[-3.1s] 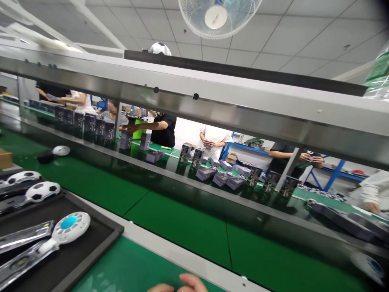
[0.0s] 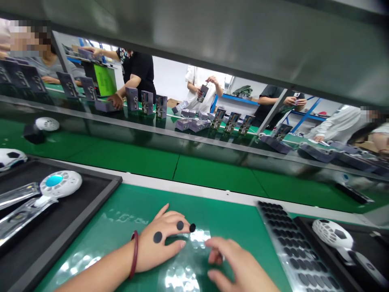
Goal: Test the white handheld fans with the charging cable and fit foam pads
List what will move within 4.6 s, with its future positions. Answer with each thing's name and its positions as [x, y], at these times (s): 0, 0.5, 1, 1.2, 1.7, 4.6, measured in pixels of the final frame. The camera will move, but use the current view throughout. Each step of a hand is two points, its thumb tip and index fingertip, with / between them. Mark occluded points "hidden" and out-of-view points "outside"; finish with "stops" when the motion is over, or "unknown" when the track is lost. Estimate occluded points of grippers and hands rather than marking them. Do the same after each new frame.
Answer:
round black foam pad: [158, 237] [165, 253] stops
round black foam pad: [180, 225] [185, 238] [185, 239] hidden hidden [185, 239]
round black foam pad: [192, 228] [196, 237] [194, 239] hidden hidden [195, 239]
left hand: [185, 245]/[194, 235] [186, 254]/[198, 240] [186, 254]/[196, 243] [185, 254]/[196, 245] [186, 251]/[195, 244] [185, 257]/[197, 242]

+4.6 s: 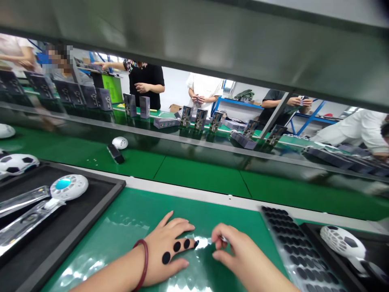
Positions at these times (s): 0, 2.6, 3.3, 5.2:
white handheld fan: [117, 148] [117, 148] [117, 148] [198, 161]
round black foam pad: [166, 258] [160, 253] [150, 229] [182, 153]
round black foam pad: [187, 243] [182, 233] [162, 206] hidden
round black foam pad: [196, 244] [193, 232] [176, 202] hidden
round black foam pad: [177, 247] [171, 238] [155, 216] hidden
left hand: [187, 262]/[199, 247] [184, 248]/[198, 236] [184, 228]/[179, 208] [193, 149]/[184, 137]
right hand: [225, 257]/[215, 248] [219, 275]/[212, 223] [214, 231]/[216, 215] unknown

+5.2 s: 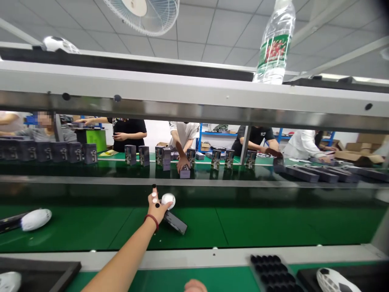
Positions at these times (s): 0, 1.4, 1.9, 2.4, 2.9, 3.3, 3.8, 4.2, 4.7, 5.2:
white handheld fan: [173, 213] outside outside outside outside outside outside outside outside outside
round black foam pad: [157, 205] outside outside outside outside outside outside outside outside outside
round black foam pad: hidden [115, 264] [142, 270] [144, 272] [141, 271] [141, 271] [141, 271] [144, 272] [143, 270] [132, 276]
round black foam pad: hidden [120, 242] [148, 251] [150, 254] [147, 254] [148, 256] [148, 256] [150, 255] [150, 251] [138, 251]
round black foam pad: hidden [113, 281] [138, 287] [139, 289] [136, 287] [137, 287] [136, 287] [138, 287] [138, 287] outside
left hand: [169, 197]/[159, 186] [145, 263]/[122, 241] outside/[151, 253] [167, 291]/[152, 255] [164, 289]/[153, 254] [166, 290]/[152, 255] [167, 290]/[153, 255] [167, 289]/[154, 254] [167, 286]/[153, 249] outside/[142, 245]

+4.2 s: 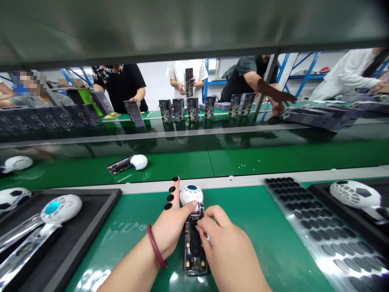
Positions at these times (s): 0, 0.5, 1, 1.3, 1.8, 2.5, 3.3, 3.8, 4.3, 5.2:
white handheld fan: [194, 228] [194, 224] [201, 207] [203, 209] [196, 202] [193, 198] [205, 209] [149, 155] [188, 150] [188, 150]
white handheld fan: [128, 164] [128, 164] [128, 164] [128, 164] [128, 164] [128, 164] [128, 164] [128, 164] [128, 164] [222, 237]
white charging cable: [207, 236] [213, 233] [219, 230] [219, 234] [224, 231] [228, 205] [216, 213] [237, 195] [241, 203] [251, 226]
round black foam pad: [168, 206] [167, 207] [164, 215] [164, 212] [159, 209] [150, 212] [165, 226] [141, 168] [147, 181] [161, 213]
round black foam pad: [172, 189] [171, 187] [163, 189] [167, 186] [159, 185] [149, 184] [166, 195] [137, 154] [144, 165] [162, 190]
round black foam pad: [175, 178] [174, 175] [164, 173] [169, 171] [160, 169] [149, 166] [169, 175] hidden hidden hidden
round black foam pad: [170, 198] [170, 197] [164, 201] [166, 199] [159, 196] [151, 198] [165, 210] [138, 161] [145, 173] [160, 201]
left hand: [195, 197]/[178, 179] [195, 194]/[176, 175] [199, 198]/[166, 171] [198, 199]/[171, 172] [192, 193]/[164, 169] [177, 184]/[153, 164] [188, 195]/[176, 170] [151, 157]/[139, 144] [194, 156]/[192, 143] [201, 233]/[200, 200]
right hand: [207, 230]/[198, 232] [203, 223]/[206, 209] [202, 225]/[197, 210] [202, 229]/[197, 212] [208, 222]/[205, 209] [226, 204]/[222, 207] [220, 216]/[215, 221] [234, 195]/[235, 202] unknown

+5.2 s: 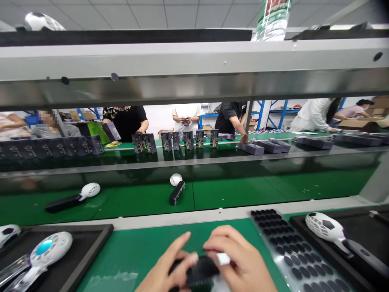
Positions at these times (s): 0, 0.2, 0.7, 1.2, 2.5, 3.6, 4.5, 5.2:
white handheld fan: [204, 273] [195, 239] [199, 236] hidden [203, 232] [188, 238] [186, 233] [207, 214]
white charging cable: [223, 259] [240, 254] [217, 245] [233, 231] [217, 241] [218, 236] [202, 255] [219, 226]
round black foam pad: [152, 249] [155, 259] [173, 270] hidden [180, 286] [168, 268] hidden [188, 214]
round black foam pad: [154, 225] [158, 232] [171, 242] hidden [178, 252] [170, 240] [170, 229] [192, 200]
round black foam pad: hidden [165, 217] [179, 226] hidden [187, 234] [171, 222] [174, 214] [194, 190]
round black foam pad: [152, 237] [155, 245] [170, 257] hidden [177, 270] [170, 252] [168, 241] [190, 206]
left hand: [187, 270]/[188, 235] [183, 249]/[173, 219] [201, 246]/[182, 229] unknown
right hand: [217, 250]/[203, 252] [218, 244]/[211, 251] [208, 237]/[202, 242] [219, 228]/[215, 226] [214, 242]/[210, 249] [213, 234]/[216, 241] [205, 254]/[213, 270] [222, 223]/[226, 240]

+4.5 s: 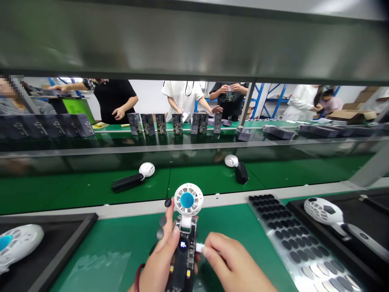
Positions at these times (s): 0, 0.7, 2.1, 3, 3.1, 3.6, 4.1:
white handheld fan: [185, 235] [214, 205] [227, 165] stops
white handheld fan: [134, 178] [134, 178] [195, 188] [183, 238] [184, 239] [197, 248] [193, 252]
white charging cable: [201, 247] [218, 215] [237, 211] [241, 256] [214, 269] [213, 237] [196, 251]
round black foam pad: hidden [183, 202] [171, 199] [148, 249] [151, 255] [159, 271] [159, 269]
round black foam pad: [163, 221] [188, 186] [169, 179] [172, 210] [172, 214] [174, 237] [174, 238]
round black foam pad: [168, 203] [191, 176] [171, 169] [215, 250] [196, 267] hidden hidden
round black foam pad: [160, 234] [186, 194] [169, 189] [154, 234] [156, 238] [166, 252] [166, 252]
left hand: [179, 222]/[170, 200] [210, 191]/[194, 178] [188, 192]/[171, 171] [184, 232]/[184, 231] [184, 234]/[183, 231] [186, 243]/[187, 232] [179, 239]/[186, 233]
right hand: [203, 247]/[213, 264] [223, 211]/[225, 229] [235, 211]/[225, 206] [222, 257]/[218, 252] [207, 273]/[204, 267] [207, 237]/[205, 244] [201, 257]/[202, 271]

